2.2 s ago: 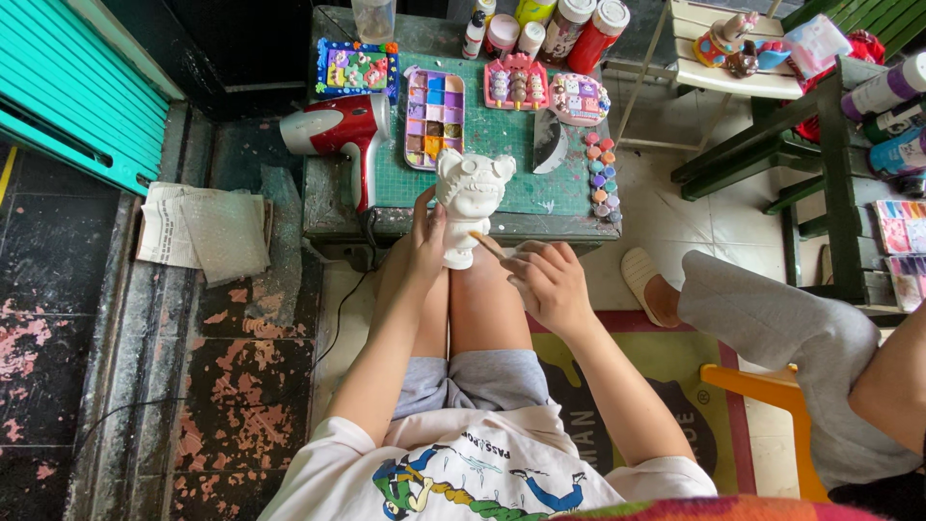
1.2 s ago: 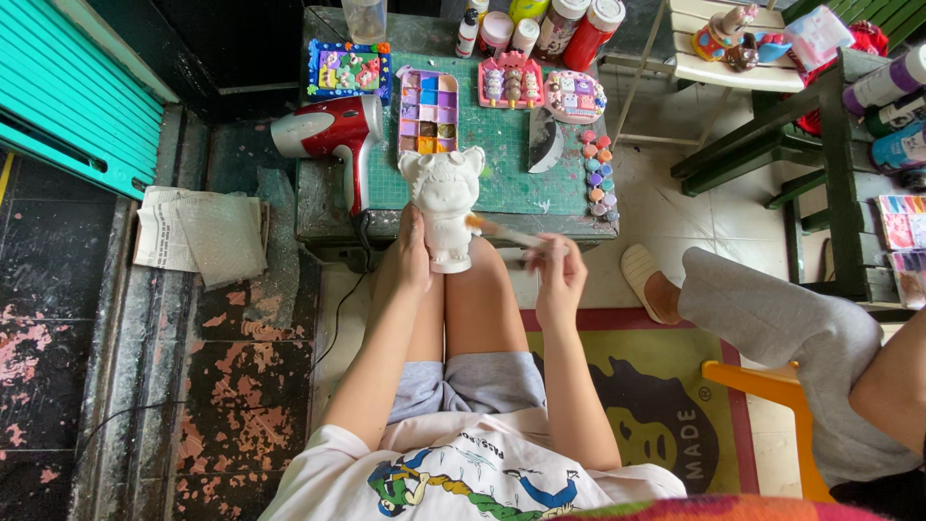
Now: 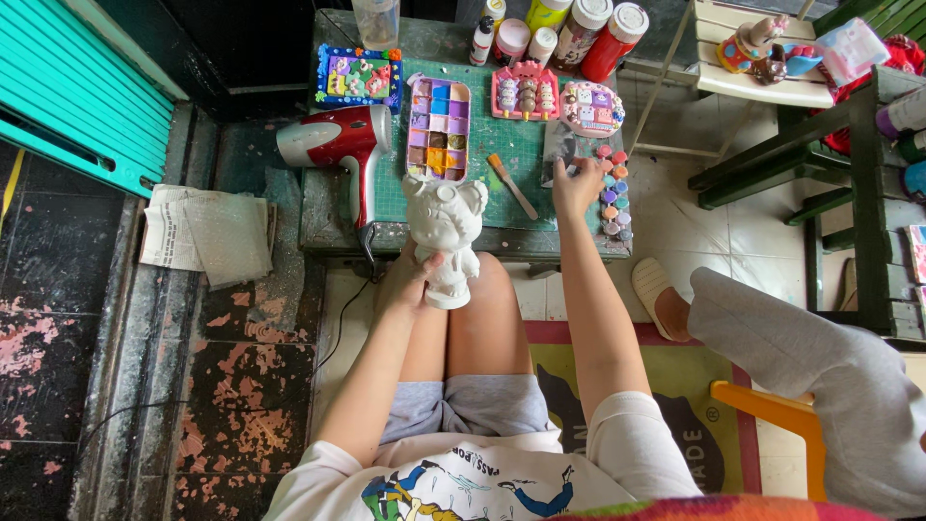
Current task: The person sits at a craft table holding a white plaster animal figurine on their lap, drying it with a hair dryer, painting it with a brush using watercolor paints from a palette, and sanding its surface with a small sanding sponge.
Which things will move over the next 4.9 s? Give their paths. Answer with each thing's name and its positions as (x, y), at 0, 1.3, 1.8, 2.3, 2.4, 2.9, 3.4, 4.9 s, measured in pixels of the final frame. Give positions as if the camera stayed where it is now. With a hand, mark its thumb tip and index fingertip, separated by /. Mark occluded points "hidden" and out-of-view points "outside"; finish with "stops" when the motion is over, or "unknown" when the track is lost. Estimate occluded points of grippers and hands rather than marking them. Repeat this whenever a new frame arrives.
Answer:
white plaster animal figurine: (446, 239) (443, 235) (450, 243) (467, 260) (469, 261) (477, 270) stops
gray sandpaper piece: (561, 153) (536, 285) (521, 283) (520, 288) (538, 283) (516, 290) stops
left hand: (440, 256)/(433, 214) (415, 242)/(456, 231) (429, 246)/(462, 241) (451, 267)/(469, 249) (459, 260)/(476, 255) (471, 262)/(483, 253) (474, 263)/(478, 237) (472, 265)/(469, 233)
right hand: (557, 146)/(579, 147) (549, 288)/(543, 245) (515, 264)/(515, 252) (524, 263)/(520, 259) (532, 268)/(533, 259) (508, 293)/(500, 279) (510, 291)/(499, 277) (508, 284)/(501, 275)

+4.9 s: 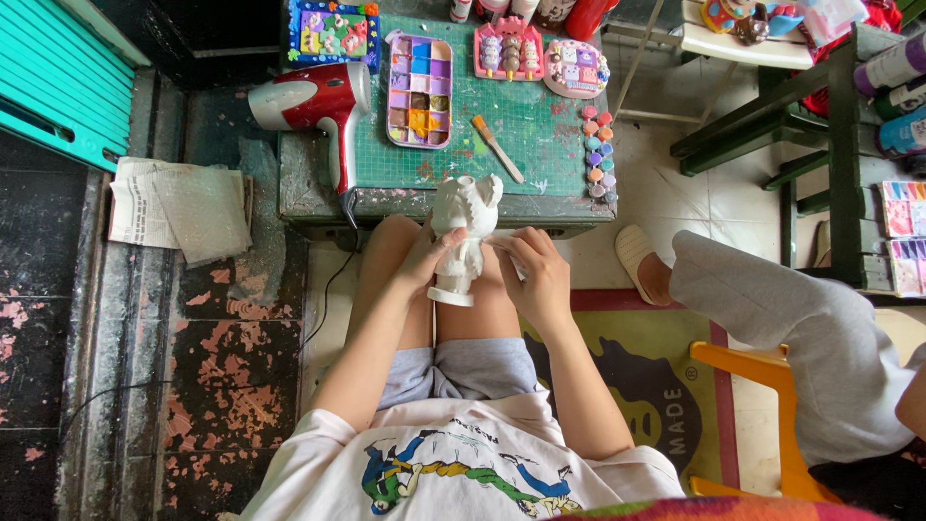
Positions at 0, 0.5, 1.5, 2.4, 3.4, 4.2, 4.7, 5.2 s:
gray sandpaper piece: (505, 246) (503, 242) (507, 272) (502, 236) (519, 228) (519, 211) (522, 206) (502, 215)
left hand: (458, 233)/(454, 202) (462, 231)/(454, 201) (447, 229)/(470, 229) (450, 224)/(470, 238) (452, 215)/(473, 235) (452, 214)/(471, 235) (450, 216)/(469, 236) (451, 223)/(464, 226)
right hand: (495, 249)/(488, 240) (495, 248)/(488, 242) (494, 277)/(489, 261) (497, 255)/(483, 237) (498, 249)/(478, 226) (502, 247)/(478, 227) (504, 233)/(487, 209) (502, 233)/(486, 210)

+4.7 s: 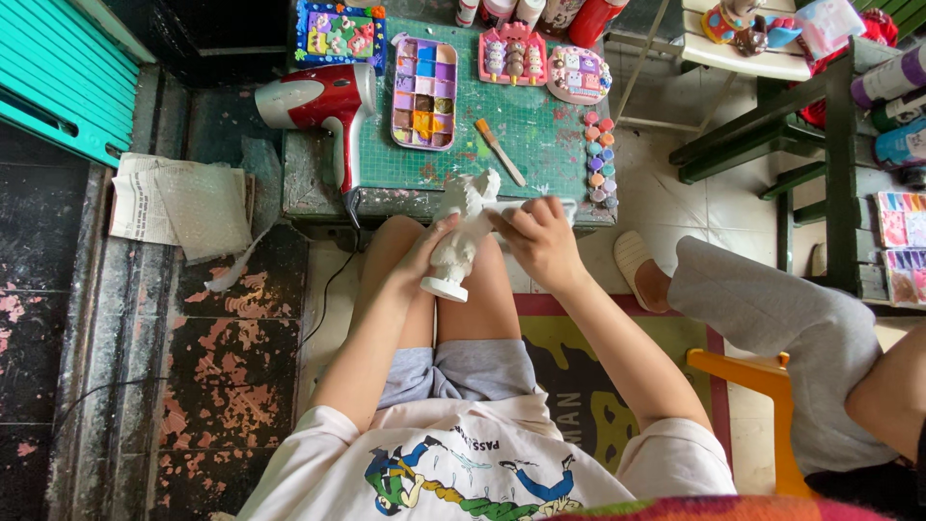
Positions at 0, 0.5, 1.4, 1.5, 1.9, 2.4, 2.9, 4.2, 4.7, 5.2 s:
gray sandpaper piece: (524, 210) (503, 218) (515, 273) (505, 270) (528, 263) (508, 253) (518, 237) (517, 229) (510, 227) (540, 226)
left hand: (452, 218)/(469, 239) (452, 225)/(465, 229) (440, 213)/(466, 238) (440, 212)/(466, 237) (434, 206)/(464, 229) (445, 207)/(465, 206) (443, 204)/(471, 207) (445, 202)/(476, 217) stops
right hand: (505, 236)/(489, 212) (503, 236)/(488, 213) (505, 270)/(504, 263) (491, 273)/(484, 264) (527, 254)/(528, 244) (486, 268)/(479, 254) (482, 261)/(475, 246) (478, 264)/(472, 248) (483, 262)/(472, 252) (525, 247)/(518, 236)

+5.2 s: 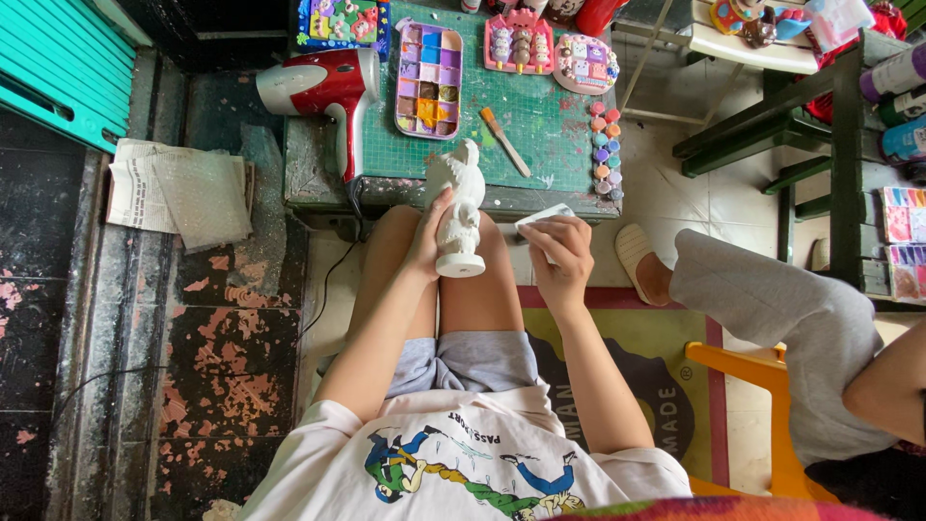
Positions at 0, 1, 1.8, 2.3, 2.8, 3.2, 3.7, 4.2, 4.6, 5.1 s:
white plaster animal figurine: (457, 205) (457, 208) (450, 202) (440, 200) (432, 201) (426, 199) (421, 199) (416, 200) (419, 204) (413, 200)
gray sandpaper piece: (544, 217) (512, 207) (567, 245) (520, 263) (516, 259) (511, 255) (511, 252) (506, 249) (517, 258) (495, 259)
left hand: (444, 189)/(472, 205) (440, 192)/(473, 204) (432, 188)/(463, 210) (422, 204)/(436, 175) (429, 218)/(401, 162) (416, 215)/(387, 163) (419, 215)/(385, 158) (416, 219)/(375, 158) (415, 223)/(378, 164) (408, 215)/(371, 163)
right hand: (528, 238)/(521, 227) (480, 241)/(474, 231) (580, 241)/(589, 231) (495, 297)/(490, 288) (490, 283)/(484, 276) (485, 283)/(481, 276) (484, 278)/(475, 271) (480, 273)/(474, 269) (496, 278)/(490, 274) (473, 283)/(464, 276)

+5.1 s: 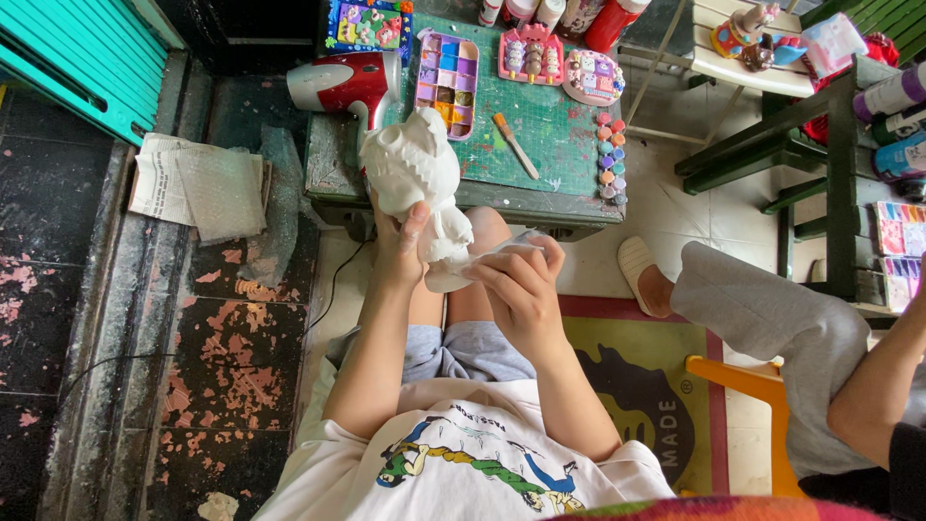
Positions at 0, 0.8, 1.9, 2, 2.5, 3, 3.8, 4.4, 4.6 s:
white plaster animal figurine: (425, 197) (431, 195) (435, 205) (440, 209) (438, 207) (435, 206) (443, 201) (445, 205) (449, 208)
gray sandpaper piece: (503, 252) (509, 242) (515, 247) (512, 245) (518, 239) (532, 249) (517, 269) (505, 275) (505, 272)
left hand: (421, 210)/(387, 161) (417, 202)/(408, 168) (444, 229)/(390, 161) (449, 236)/(394, 162) (446, 238)/(392, 160) (437, 231)/(393, 156) (425, 200)/(431, 169) (426, 200)/(448, 185) (436, 208)/(428, 166)
right hand: (482, 275)/(474, 267) (485, 279)/(473, 267) (501, 281)/(491, 275) (495, 288)/(483, 279) (502, 286)/(481, 272) (514, 280)/(504, 275) (503, 317)/(497, 311) (516, 308)/(518, 307) (511, 323)/(510, 312)

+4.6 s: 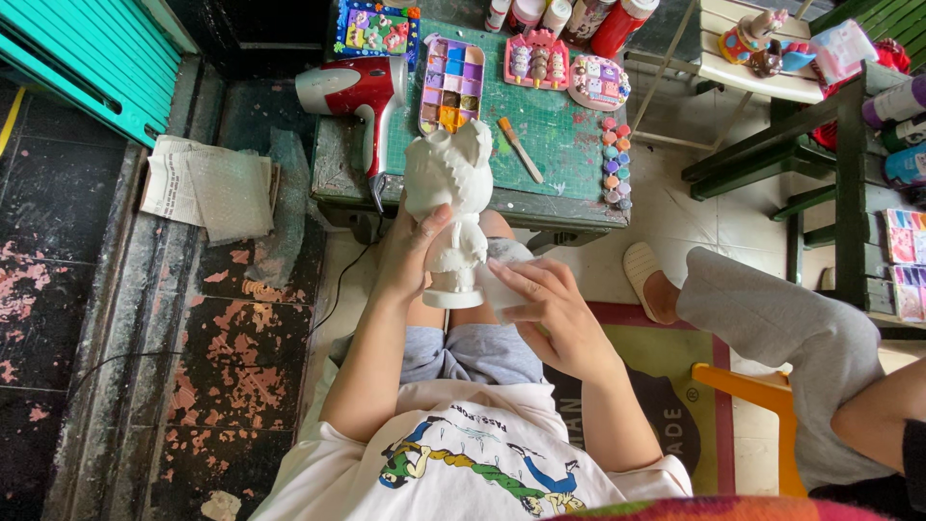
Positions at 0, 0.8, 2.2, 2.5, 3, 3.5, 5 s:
white plaster animal figurine: (453, 211) (450, 208) (502, 212) (492, 220) (452, 208) (451, 218) (445, 212)
gray sandpaper piece: (508, 275) (515, 287) (535, 314) (541, 314) (541, 306) (518, 282) (543, 243)
left hand: (440, 211)/(433, 169) (474, 218)/(413, 166) (482, 233)/(461, 172) (482, 239)/(482, 184) (482, 219)/(466, 183) (481, 229)/(442, 179) (473, 223)/(418, 174)
right hand: (513, 326)/(512, 315) (516, 325)/(515, 320) (545, 264)/(537, 255) (542, 262)/(532, 259) (561, 268)/(552, 264) (520, 284)/(520, 278) (500, 267)/(492, 260)

